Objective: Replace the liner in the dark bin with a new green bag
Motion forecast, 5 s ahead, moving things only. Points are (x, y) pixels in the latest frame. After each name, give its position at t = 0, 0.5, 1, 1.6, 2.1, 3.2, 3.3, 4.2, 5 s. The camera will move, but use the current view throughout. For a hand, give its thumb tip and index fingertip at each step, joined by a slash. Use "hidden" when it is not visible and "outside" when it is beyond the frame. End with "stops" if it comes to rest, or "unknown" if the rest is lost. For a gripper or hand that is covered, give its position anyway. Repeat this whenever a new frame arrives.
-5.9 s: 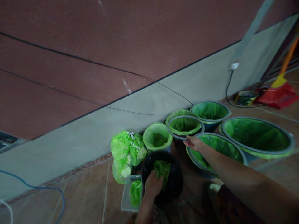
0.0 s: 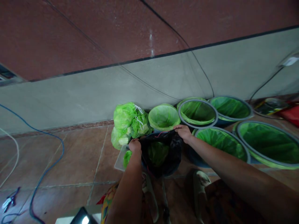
black trash bag with red drawstring: (162, 153) (163, 155) (162, 158) (166, 157) (167, 157) (164, 156) (164, 156) (163, 157) (164, 159)
left hand: (137, 143)/(139, 140) (139, 144)/(142, 141) (145, 149)/(140, 148) (159, 163)/(159, 163) (150, 140)/(148, 134) (161, 140)/(163, 141) (159, 137)/(161, 140) (151, 133)/(153, 136) (167, 145)/(169, 146)
right hand: (175, 131)/(172, 130) (159, 148)/(156, 138) (165, 145)/(165, 147) (167, 139)/(168, 142) (162, 128)/(163, 136) (158, 131)/(158, 138) (160, 129)/(159, 135) (165, 141)/(168, 147) (163, 138)/(166, 140)

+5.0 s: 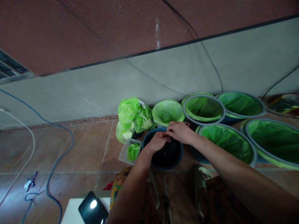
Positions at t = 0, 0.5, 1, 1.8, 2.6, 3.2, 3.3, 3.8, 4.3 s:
left hand: (169, 140)/(171, 141) (165, 132)/(167, 136) (163, 137)/(167, 136) (164, 133)/(167, 132) (164, 134)/(167, 134) (162, 134)/(164, 136) (159, 136)/(161, 138) (161, 130)/(161, 133) (165, 132)/(166, 136)
right hand: (166, 132)/(169, 135) (166, 131)/(165, 133) (172, 139)/(168, 139) (168, 131)/(164, 132) (170, 128)/(166, 130) (169, 131)/(170, 136) (171, 131)/(172, 136) (168, 132)/(170, 137) (171, 118)/(167, 119)

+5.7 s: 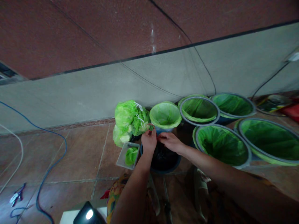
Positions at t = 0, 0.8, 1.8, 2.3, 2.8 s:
black trash bag with red drawstring: (163, 157) (164, 154) (159, 155) (156, 153) (153, 153)
left hand: (155, 130)/(156, 136) (161, 137)/(163, 137) (143, 138)/(143, 139) unknown
right hand: (160, 140)/(158, 142) (163, 139)/(163, 136) (162, 144)/(160, 139) (165, 158)/(165, 143) (159, 154)/(157, 146)

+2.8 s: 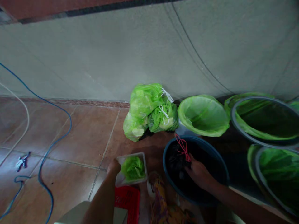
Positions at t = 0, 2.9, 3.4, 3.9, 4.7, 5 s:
black trash bag with red drawstring: (182, 167) hidden (147, 144) stops
new green liner bag: (133, 168) (133, 168) (131, 169) (129, 170) outside outside
right hand: (186, 167)/(183, 154) (170, 147)/(165, 147) (169, 164)/(164, 163) (184, 168)/(176, 168) outside outside

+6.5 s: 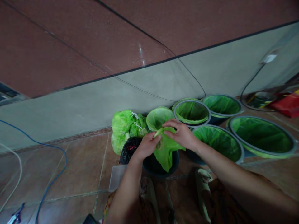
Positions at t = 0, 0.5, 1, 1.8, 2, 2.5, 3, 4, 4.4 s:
new green liner bag: (167, 147) (154, 129) (156, 126) (163, 112) (184, 100) (218, 106) (217, 132) (191, 148) (177, 142)
left hand: (162, 135)/(162, 139) (125, 126)/(129, 123) (120, 128)/(122, 124) (122, 127)/(121, 128) (136, 127)/(135, 127) (156, 130)/(154, 131) (158, 137)/(153, 125) (147, 137)/(148, 137) (138, 134)/(141, 136)
right hand: (166, 131)/(163, 128) (171, 124)/(178, 117) (179, 129)/(177, 124) unknown

